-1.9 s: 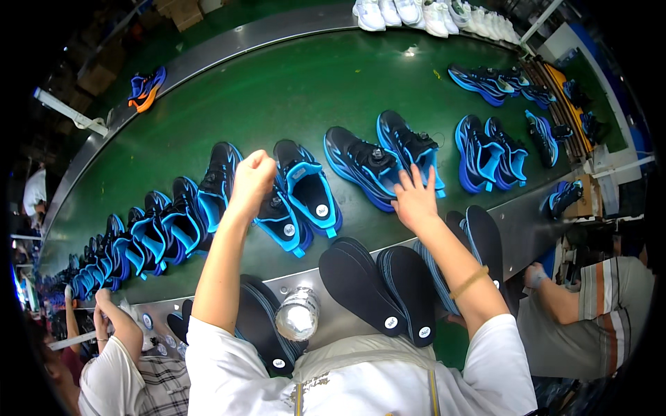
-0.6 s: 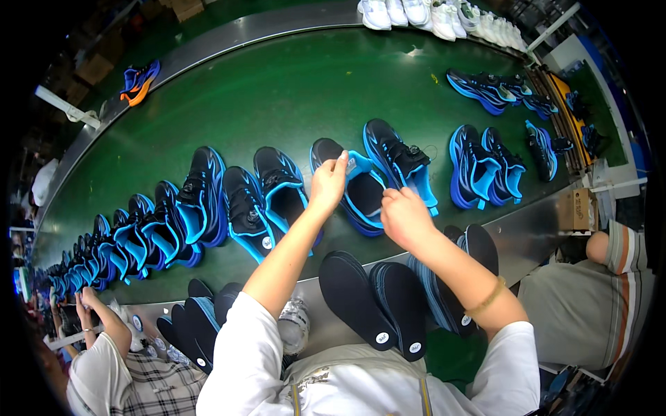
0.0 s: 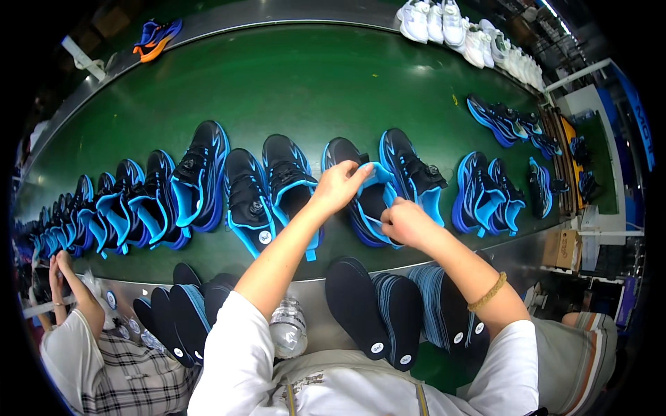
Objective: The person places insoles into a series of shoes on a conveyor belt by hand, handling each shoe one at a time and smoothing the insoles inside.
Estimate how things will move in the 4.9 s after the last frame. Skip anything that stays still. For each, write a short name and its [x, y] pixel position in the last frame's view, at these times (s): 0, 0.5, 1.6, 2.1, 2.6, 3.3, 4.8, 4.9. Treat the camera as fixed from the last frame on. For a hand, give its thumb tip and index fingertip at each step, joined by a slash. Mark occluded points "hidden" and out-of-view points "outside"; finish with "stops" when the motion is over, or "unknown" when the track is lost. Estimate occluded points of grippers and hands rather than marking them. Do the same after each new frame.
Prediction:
black insole: [373, 202] [371, 200] [379, 223] [367, 204] [376, 199] stops
black insole: [402, 317] [402, 317] [402, 317] [402, 317] [434, 311] [431, 186] [423, 201] [426, 201]
left hand: [370, 166]/[357, 175] [367, 167]/[356, 180] [372, 207]/[377, 191] [365, 182]/[361, 178] [413, 183]/[408, 175] [429, 162]/[408, 168] [417, 182]/[418, 164] [417, 186]/[418, 167]
right hand: [383, 229]/[386, 225] [371, 214]/[372, 214] [388, 266]/[392, 262] [396, 271]/[400, 252] [427, 345]/[441, 326] [428, 203]/[426, 201] [421, 228]/[428, 229] [417, 229]/[427, 231]

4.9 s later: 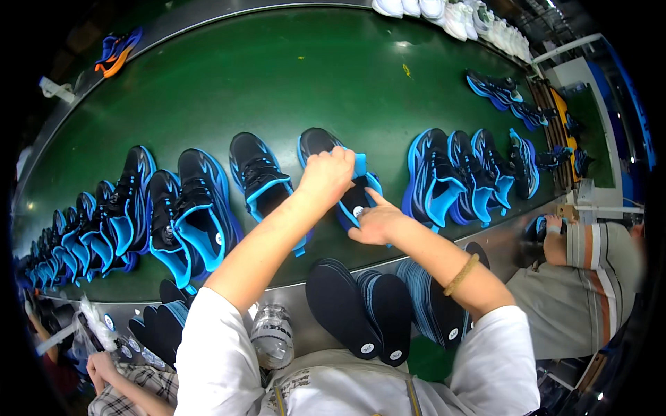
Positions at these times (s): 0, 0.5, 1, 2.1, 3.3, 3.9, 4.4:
black and blue sneaker: [341, 182] [334, 194] [321, 186] [332, 194] stops
black insole: [356, 200] [350, 218] [330, 193] [338, 193] stops
stack of black insoles: [441, 300] [441, 300] [441, 300] [441, 300] [454, 271] [451, 269] [457, 273]
left hand: [346, 181]/[343, 159] [320, 201]/[321, 197] [306, 154]/[301, 153] [303, 331]/[303, 310] [451, 298]/[444, 281] [451, 296]/[445, 274] [459, 294]/[444, 285]
right hand: [352, 233]/[370, 230] [362, 264]/[364, 257] [350, 232]/[352, 220] [479, 323]/[471, 320] [491, 270]/[461, 258] [486, 266]/[454, 262] [510, 246]/[474, 237]

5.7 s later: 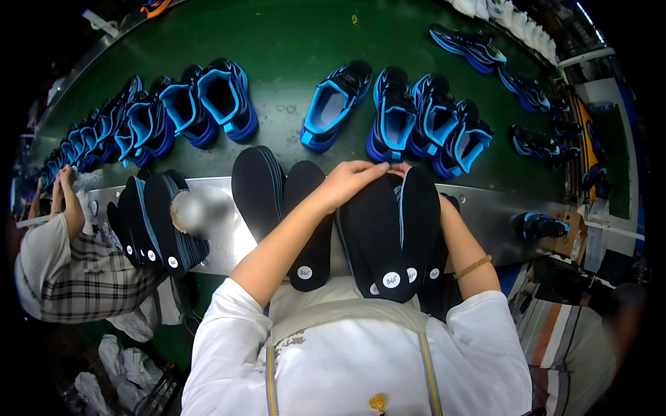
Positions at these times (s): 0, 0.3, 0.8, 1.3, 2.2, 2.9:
stack of black insoles: [390, 234] [390, 237] [386, 232] [377, 224] [385, 221] [378, 213]
left hand: [378, 170]/[373, 178] [382, 201]/[384, 175] [374, 230]/[344, 185] [391, 267]/[358, 236] [356, 239]/[370, 225] [364, 214]/[387, 213]
right hand: [391, 171]/[382, 165] [395, 171]/[380, 173] [431, 212]/[415, 198] [426, 248]/[407, 233] [443, 236]/[424, 209] [433, 206]/[407, 207]

